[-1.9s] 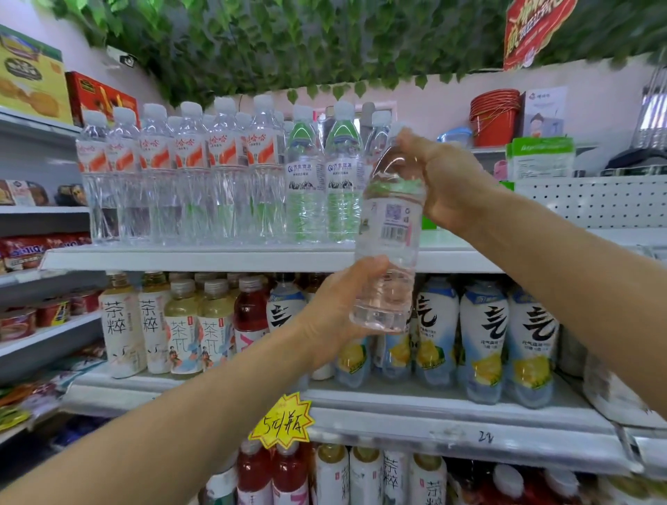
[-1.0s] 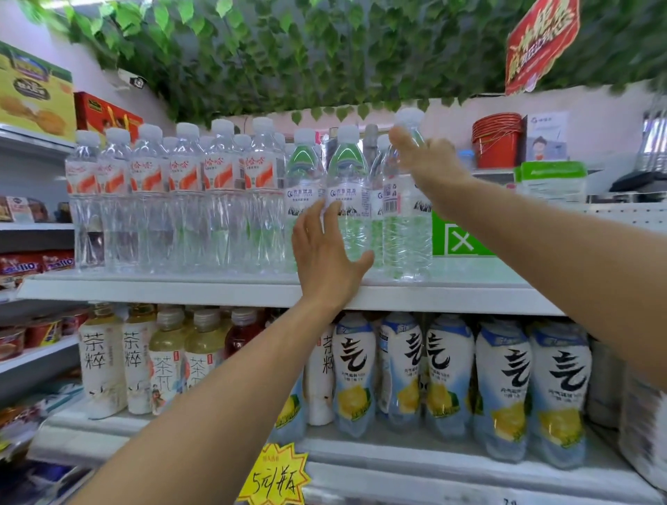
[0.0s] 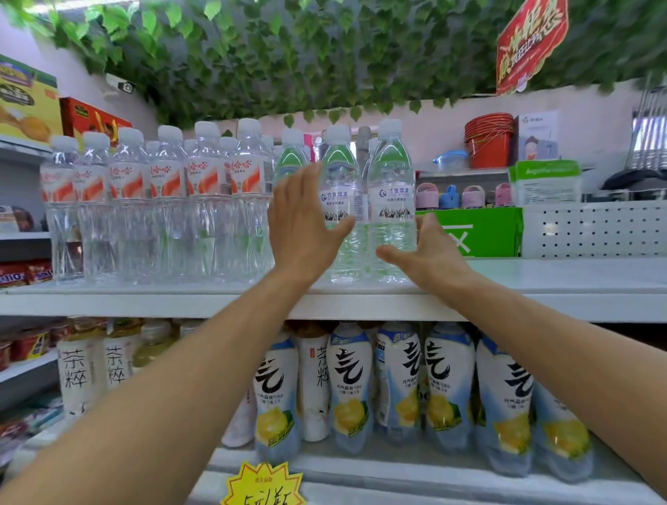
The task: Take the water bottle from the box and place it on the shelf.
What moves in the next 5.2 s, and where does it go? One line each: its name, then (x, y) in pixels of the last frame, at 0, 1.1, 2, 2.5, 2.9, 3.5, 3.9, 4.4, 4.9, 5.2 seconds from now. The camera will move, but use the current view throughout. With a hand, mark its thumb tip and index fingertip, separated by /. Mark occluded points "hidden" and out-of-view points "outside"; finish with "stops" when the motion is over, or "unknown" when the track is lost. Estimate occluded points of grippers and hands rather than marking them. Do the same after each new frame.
clear water bottle with white label: hidden hidden hidden outside outside outside outside outside outside (437, 405)
clear water bottle with white label: hidden hidden hidden outside outside outside outside outside outside (327, 454)
left hand: (355, 212)/(316, 158) (376, 420)/(363, 360) outside outside outside outside outside outside outside (373, 472)/(354, 403)
right hand: (375, 248)/(407, 223) (423, 371)/(420, 345) outside outside outside outside outside outside outside (397, 444)/(413, 400)

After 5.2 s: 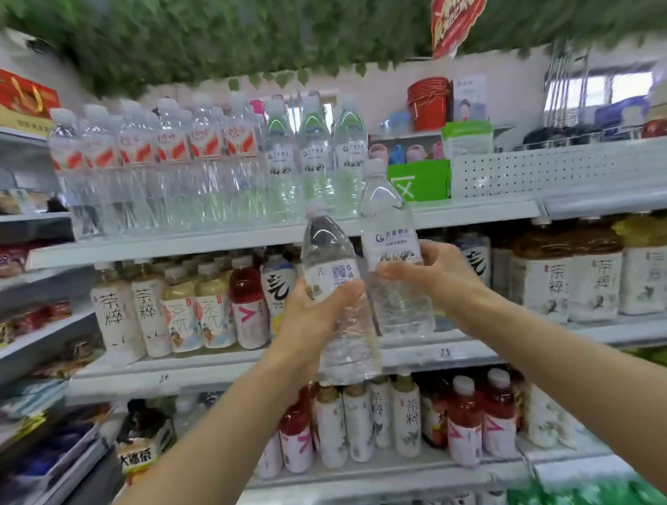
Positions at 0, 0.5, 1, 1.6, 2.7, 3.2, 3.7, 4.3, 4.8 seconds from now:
clear water bottle with white label: (393, 250) (412, 138) (392, 155) (383, 155) (398, 132) (398, 132) (398, 132) (398, 132) hidden
clear water bottle with white label: (338, 292) (350, 191) (361, 190) (364, 191) (413, 157) (407, 170) (407, 172) (412, 142) (396, 150)
left hand: (364, 287)/(348, 270) (372, 177)/(349, 176) (380, 174)/(360, 176) (383, 178)/(368, 178) (426, 209)/(391, 178) (413, 186)/(438, 191) (426, 200)/(418, 200) (366, 165)/(354, 145) (372, 136)/(359, 95)
right hand: (375, 270)/(381, 257) (393, 157)/(403, 149) (379, 170)/(384, 163) (379, 150)/(388, 146) (413, 88)/(403, 115) (406, 100)/(382, 121) (393, 98)/(388, 123) (406, 81)/(405, 105) (374, 139)/(394, 140)

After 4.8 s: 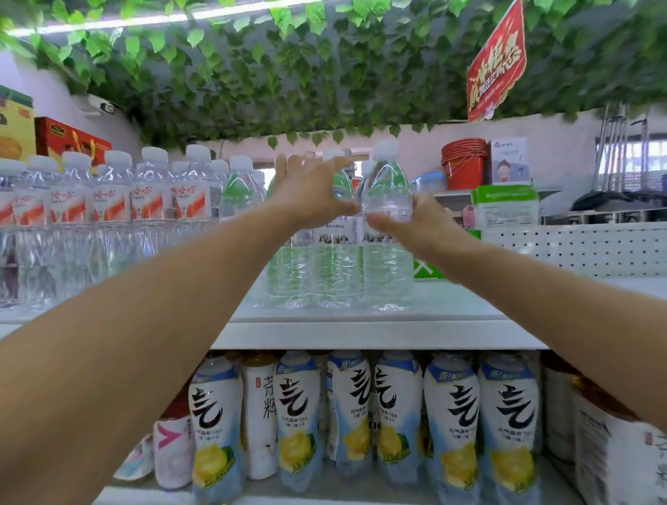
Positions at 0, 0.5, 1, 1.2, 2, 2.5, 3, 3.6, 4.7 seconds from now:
left hand: (361, 202)/(348, 152) (355, 207)/(346, 151) (365, 236)/(341, 185) (384, 358)/(356, 293) unknown
right hand: (355, 210)/(393, 208) (364, 264)/(388, 246) (389, 279)/(411, 240) (437, 356)/(437, 323) unknown

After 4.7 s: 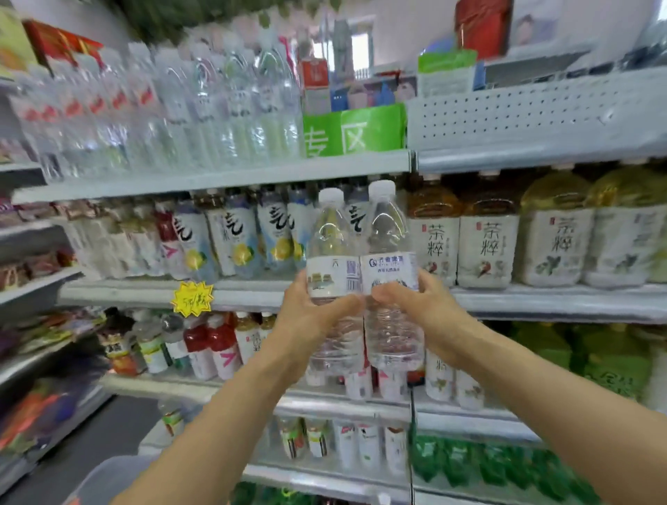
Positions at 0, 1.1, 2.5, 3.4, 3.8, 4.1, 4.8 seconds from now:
clear water bottle with white label: (391, 276) (324, 95) hidden (289, 96) (289, 96) (289, 96) hidden
clear water bottle with white label: (335, 281) (258, 135) (287, 124) (312, 105) (323, 87) (320, 95) (317, 97)
left hand: (369, 303)/(345, 273) (267, 137)/(266, 132) (302, 134)/(292, 118) (313, 129)/(305, 116) (258, 65)/(255, 50) (284, 64)/(270, 26) (287, 81)/(279, 28)
right hand: (370, 291)/(370, 275) (303, 114)/(321, 103) (252, 68)/(264, 90) (281, 32)/(301, 36) (289, 17)/(313, 24) (277, 58)/(323, 57) (298, 130)/(325, 114)

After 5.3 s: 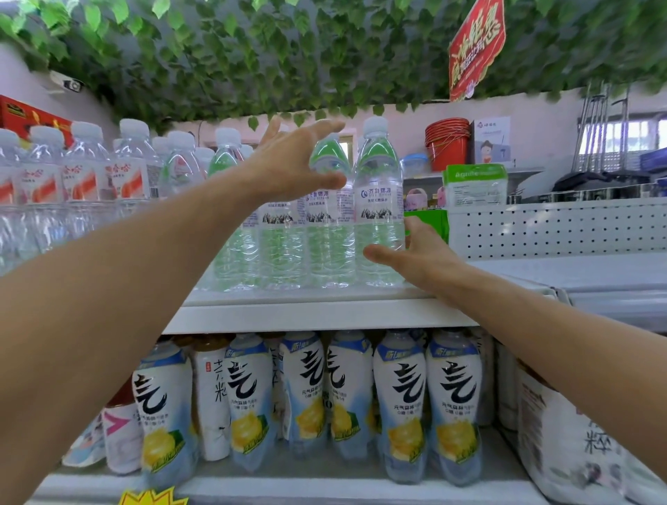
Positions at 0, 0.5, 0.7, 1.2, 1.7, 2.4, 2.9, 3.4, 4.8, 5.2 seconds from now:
clear water bottle with white label: (378, 203) (377, 204) (377, 203) (378, 204) (377, 202) (375, 203) (387, 185) stops
left hand: (349, 174)/(342, 113) (350, 185)/(345, 131) (346, 191)/(342, 136) (339, 187)/(340, 135) (328, 114)/(328, 105) (340, 125)/(326, 122) (348, 139)/(327, 110) (469, 382)/(451, 351) outside outside
right hand: (363, 244)/(390, 218) (361, 239)/(391, 219) (407, 174)/(396, 194) (358, 238)/(385, 209) (357, 238)/(386, 204) (359, 239)/(382, 204) (361, 232)/(393, 202) (529, 371)/(522, 352) outside outside

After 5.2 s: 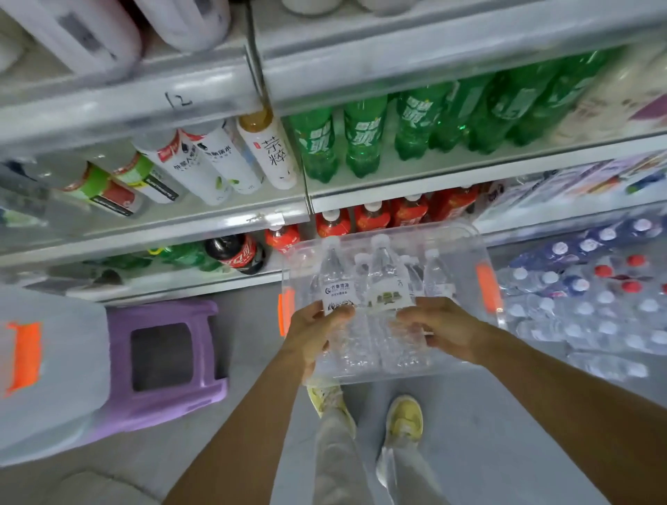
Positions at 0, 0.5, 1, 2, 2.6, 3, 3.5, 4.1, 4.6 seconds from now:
clear water bottle with white label: (393, 302) (436, 263) hidden hidden hidden hidden hidden hidden hidden
clear water bottle with white label: (342, 305) (292, 292) hidden hidden hidden hidden hidden hidden hidden
left hand: (357, 312)/(349, 306) (394, 329)/(325, 247) unknown
right hand: (393, 321)/(393, 319) (403, 299)/(380, 221) unknown

